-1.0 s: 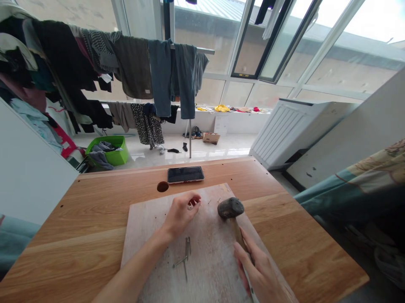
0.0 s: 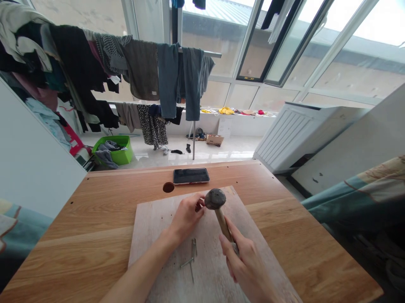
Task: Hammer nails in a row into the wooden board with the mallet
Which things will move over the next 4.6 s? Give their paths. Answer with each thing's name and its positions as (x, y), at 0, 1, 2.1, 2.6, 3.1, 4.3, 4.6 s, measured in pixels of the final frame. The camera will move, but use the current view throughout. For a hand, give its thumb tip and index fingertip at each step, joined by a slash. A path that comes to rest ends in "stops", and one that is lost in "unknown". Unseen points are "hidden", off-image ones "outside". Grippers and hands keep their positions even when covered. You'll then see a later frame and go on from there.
rubber mallet: (221, 218) (230, 229) (226, 223) (212, 221) (236, 232) (234, 232) (226, 227)
left hand: (203, 209)/(211, 201) (207, 265)/(217, 266) (194, 209)/(200, 202) (193, 210)/(201, 202) (204, 226)/(206, 220) (184, 210)/(188, 211) (184, 210)/(188, 207)
right hand: (221, 233)/(220, 217) (231, 244)/(227, 231) (227, 241)/(222, 226) (212, 239)/(211, 221) (235, 251)/(231, 235) (234, 248)/(232, 232) (225, 245)/(222, 228)

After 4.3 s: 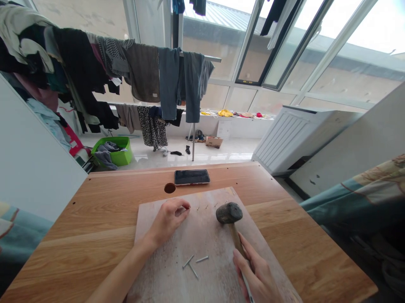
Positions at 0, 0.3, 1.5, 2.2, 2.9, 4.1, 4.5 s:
rubber mallet: (234, 231) (227, 227) (226, 237) (227, 236) (208, 227) (218, 239) (219, 238)
silver nail: (202, 259) (202, 259) hidden (179, 211) stops
left hand: (186, 210)/(190, 211) (186, 211)/(190, 208) (206, 257)/(209, 257) (178, 212)/(183, 212) (178, 213)/(184, 207) (188, 277)/(200, 266) (178, 247)/(189, 245)
right hand: (235, 247)/(232, 233) (227, 244)/(223, 228) (229, 259)/(225, 240) (231, 256)/(228, 239) (210, 246)/(207, 228) (225, 265)/(221, 244) (224, 263)/(218, 244)

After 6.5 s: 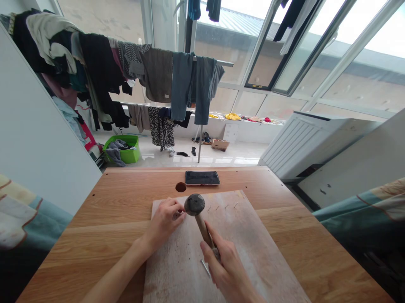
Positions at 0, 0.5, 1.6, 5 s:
rubber mallet: (201, 224) (228, 242) (227, 241) (239, 248)
silver nail: (206, 268) hidden (175, 211) (178, 211)
left hand: (184, 213)/(186, 214) (213, 280)/(211, 276) (173, 212)/(181, 207) (160, 274)/(163, 252)
right hand: (202, 241)/(199, 222) (236, 268)/(231, 248) (230, 265)/(224, 246) (297, 264)/(290, 250)

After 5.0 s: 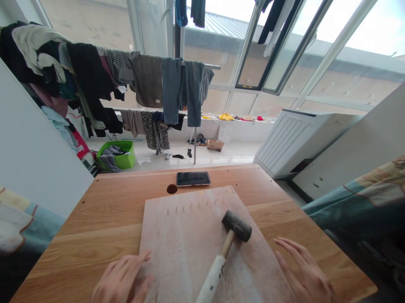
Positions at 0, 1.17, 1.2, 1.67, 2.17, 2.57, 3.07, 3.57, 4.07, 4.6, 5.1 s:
rubber mallet: (227, 245) (227, 245) (227, 245) (227, 245) (227, 245) (227, 245) (227, 245) (227, 245) (227, 245) (243, 231) (241, 230)
pale wooden board: (206, 247) (206, 247) (206, 247) (206, 247) (206, 247) (201, 249) (123, 270) (167, 259) (197, 244) stops
left hand: (149, 275)/(152, 253) (182, 206)/(184, 204) (182, 207)/(185, 205) (191, 205)/(194, 203) (167, 236)/(170, 218) (134, 300)/(139, 267) outside/(21, 288) outside/(102, 281) (173, 222)/(176, 220) (195, 208)/(197, 211) (218, 202)/(219, 209)
right hand: (281, 255)/(276, 242) (213, 198)/(207, 201) (212, 198)/(206, 201) (202, 202)/(198, 208) (217, 213)/(214, 215) (258, 235)/(251, 226) (200, 263)/(195, 240) (232, 258)/(226, 240) (232, 260)/(227, 248) (233, 250)/(236, 249) (236, 246)/(236, 247)

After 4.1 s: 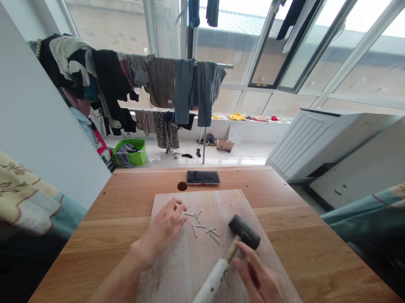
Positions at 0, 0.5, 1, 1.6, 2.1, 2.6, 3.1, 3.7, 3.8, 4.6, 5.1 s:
rubber mallet: (232, 249) (253, 232) (252, 231) (254, 223) (246, 213) (248, 214) (256, 223) (254, 224) (254, 223) (254, 223) (238, 212)
left hand: (183, 217)/(187, 216) (204, 206)/(206, 209) (227, 202)/(229, 209) (233, 204)/(236, 199) (233, 204)/(238, 198) (234, 206)/(238, 196) (216, 235)/(219, 238) (223, 200)/(227, 201) (223, 202)/(227, 202) (222, 204)/(224, 205) (222, 204)/(229, 195)
right hand: (242, 259)/(236, 248) (242, 249)/(245, 250) (246, 246)/(245, 247) (252, 229)/(246, 225) (244, 218)/(239, 211) (244, 219)/(239, 213) (252, 227)/(247, 228) (249, 227)/(244, 225) (250, 228)/(243, 225) (251, 228)/(245, 231) (235, 218)/(230, 214)

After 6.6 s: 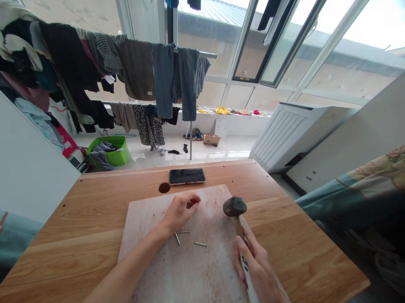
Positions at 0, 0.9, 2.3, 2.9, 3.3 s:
rubber mallet: (239, 226) (209, 217) (224, 227) (200, 219) (211, 226)
left hand: (197, 203)/(201, 204) (194, 207)/(201, 199) (187, 206)/(191, 206) (184, 207)/(192, 198) (176, 220)/(184, 214)
right hand: (235, 234)/(230, 222) (207, 225)/(202, 215) (222, 237)/(216, 227) (198, 227)/(192, 216) (210, 236)/(204, 226)

